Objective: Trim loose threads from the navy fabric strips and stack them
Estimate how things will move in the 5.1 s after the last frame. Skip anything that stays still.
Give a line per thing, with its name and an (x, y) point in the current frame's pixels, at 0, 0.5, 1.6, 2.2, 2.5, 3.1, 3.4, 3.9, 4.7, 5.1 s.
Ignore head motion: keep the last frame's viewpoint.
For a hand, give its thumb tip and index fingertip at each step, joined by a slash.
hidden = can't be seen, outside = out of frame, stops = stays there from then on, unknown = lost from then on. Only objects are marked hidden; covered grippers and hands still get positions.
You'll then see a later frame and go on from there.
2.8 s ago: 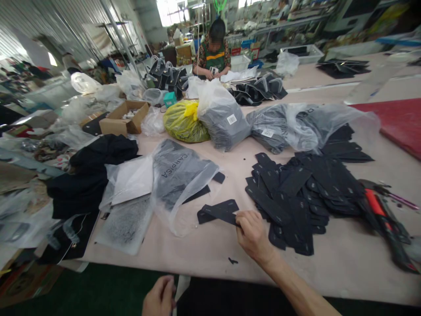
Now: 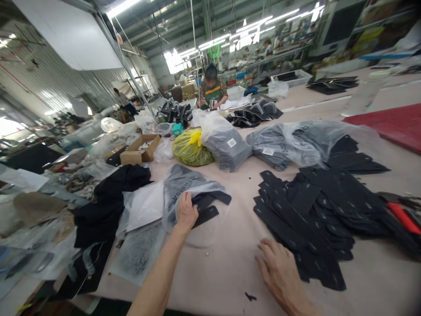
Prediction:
bunch of navy fabric strips: (206, 206) (206, 206) hidden (213, 242) (222, 241) (229, 242) (221, 237) stops
navy fabric strip: hidden hidden hidden hidden hidden (238, 240) (249, 243) (279, 217) (294, 206) (294, 206)
navy fabric strip: hidden hidden hidden hidden (276, 290) (276, 290) (276, 290) (276, 290) (263, 259) (269, 264)
navy fabric strip: hidden hidden hidden hidden hidden hidden hidden hidden (232, 241) (242, 237)
left hand: (195, 206)/(193, 194) (184, 199)/(186, 196) (182, 198)/(184, 202) (195, 219)/(191, 209) (223, 248)/(224, 238) (226, 246)/(223, 233) (237, 248)/(239, 250) (231, 251)/(230, 245) (227, 247)/(228, 255) (240, 244)/(240, 249)
right hand: (263, 252)/(260, 244) (243, 253)/(240, 250) unknown

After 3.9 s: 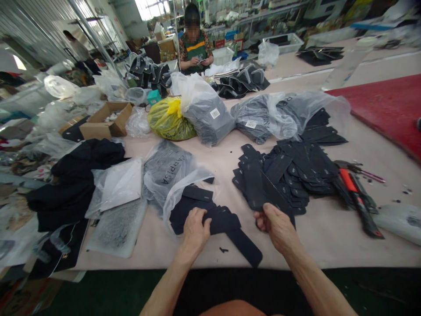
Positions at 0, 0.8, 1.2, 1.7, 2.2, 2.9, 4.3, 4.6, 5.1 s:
navy fabric strip: (254, 186) (269, 176) (269, 176) (269, 176) hidden hidden hidden hidden hidden
navy fabric strip: (245, 246) (237, 223) (241, 227) (255, 205) (239, 191) stops
navy fabric strip: hidden (210, 211) (219, 207) (218, 218) (210, 225) (273, 174) (273, 174) (273, 174) hidden
navy fabric strip: (198, 193) (198, 193) (198, 193) (198, 193) (198, 193) (197, 196) (231, 231) (233, 235) (266, 185)
left hand: (209, 220)/(209, 215) (205, 217)/(206, 223) (217, 214)/(217, 218) (212, 222)/(209, 217) (202, 241)/(198, 229) (190, 209)/(194, 199) (206, 213)/(207, 206) (215, 213)/(212, 207) (203, 231)/(200, 222)
right hand: (261, 205)/(258, 215) (242, 233)/(242, 234) (242, 225)/(242, 231) (258, 205)/(257, 206) (228, 222)/(219, 208) unknown

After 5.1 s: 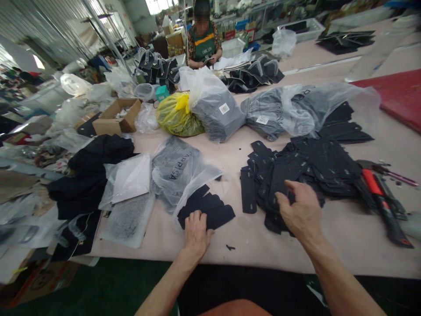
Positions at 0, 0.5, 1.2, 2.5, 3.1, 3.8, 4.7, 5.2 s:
navy fabric strip: (220, 217) (226, 225) (246, 217) (268, 194) (268, 194) (268, 194) (268, 194) hidden
navy fabric strip: hidden hidden hidden (216, 218) (220, 220) (225, 222) (235, 211) (265, 196)
navy fabric strip: hidden hidden hidden (210, 216) (211, 215) (209, 208) (220, 217) (223, 218)
left hand: (209, 227)/(207, 218) (214, 238)/(217, 244) (202, 221)/(200, 208) (208, 212)/(209, 214) (211, 215)/(211, 216) (207, 215)/(203, 207) (214, 212)/(215, 216) (217, 212)/(217, 216)
right hand: (276, 194)/(280, 183) (223, 227)/(223, 234) (251, 207)/(256, 214) (221, 212)/(220, 216) (218, 218)/(223, 213) (219, 225)/(225, 212) (241, 212)/(237, 214) (273, 187)/(278, 177)

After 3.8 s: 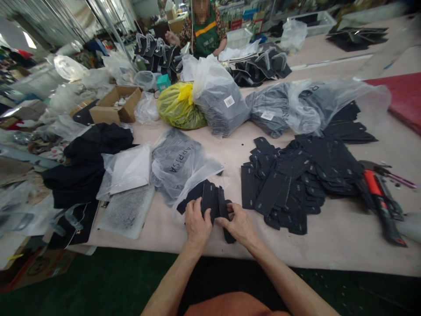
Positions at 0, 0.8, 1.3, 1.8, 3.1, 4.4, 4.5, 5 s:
navy fabric strip: (226, 217) (237, 206) (269, 192) stops
navy fabric strip: (210, 202) (221, 212) (223, 213) (218, 206) (303, 183) stops
navy fabric strip: hidden hidden hidden hidden (229, 210) (244, 252) (247, 253) (248, 257)
left hand: (208, 209)/(204, 201) (215, 206)/(216, 210) (219, 207)/(218, 210) (211, 203)/(211, 204) (228, 227)/(232, 231) (219, 214)/(216, 222) (220, 216)/(216, 219) (222, 220)/(227, 219)
right hand: (220, 219)/(226, 207) (242, 207)/(238, 209) (278, 184)/(284, 173) (229, 225)/(229, 229) (235, 230)/(246, 239) (230, 228)/(229, 228) (228, 228)/(229, 229) (232, 229)/(230, 228)

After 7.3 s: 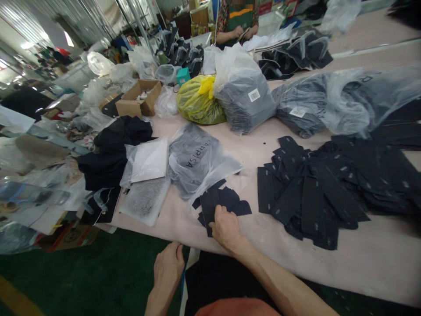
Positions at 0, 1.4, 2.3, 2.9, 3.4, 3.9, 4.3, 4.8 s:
navy fabric strip: (210, 209) (231, 207) (230, 211) (331, 164) stops
navy fabric strip: hidden hidden (218, 220) (215, 213) (225, 218) (227, 209) (234, 211) (233, 208)
left hand: (179, 247)/(182, 252) (232, 226)/(237, 224) (211, 207)/(215, 209) (211, 217)/(208, 221) (218, 220)/(218, 225) (225, 209)/(219, 217) (230, 211)/(224, 218) (238, 226)/(243, 227)
right hand: (214, 223)/(216, 215) (241, 228)/(240, 230) (244, 232)/(247, 238) (281, 213)/(279, 210) (226, 233)/(228, 232) (244, 221)/(240, 227) (247, 226)/(245, 229) (246, 227)/(246, 235)

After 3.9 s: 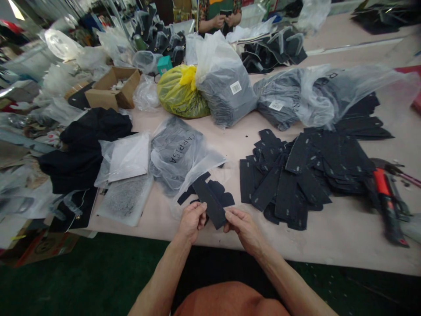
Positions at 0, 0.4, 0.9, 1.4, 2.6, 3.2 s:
navy fabric strip: (210, 203) (216, 204) (215, 201) (215, 203) (229, 226) (237, 245)
left hand: (208, 203)/(203, 211) (213, 204)/(208, 211) (220, 218)/(225, 218) (212, 213)/(216, 215) (208, 203)/(207, 211) (216, 211)/(215, 217)
right hand: (226, 213)/(222, 218) (228, 217)/(227, 220) (227, 218)/(228, 226) (227, 220)/(229, 228) (237, 233)/(228, 230) (230, 230)/(228, 226)

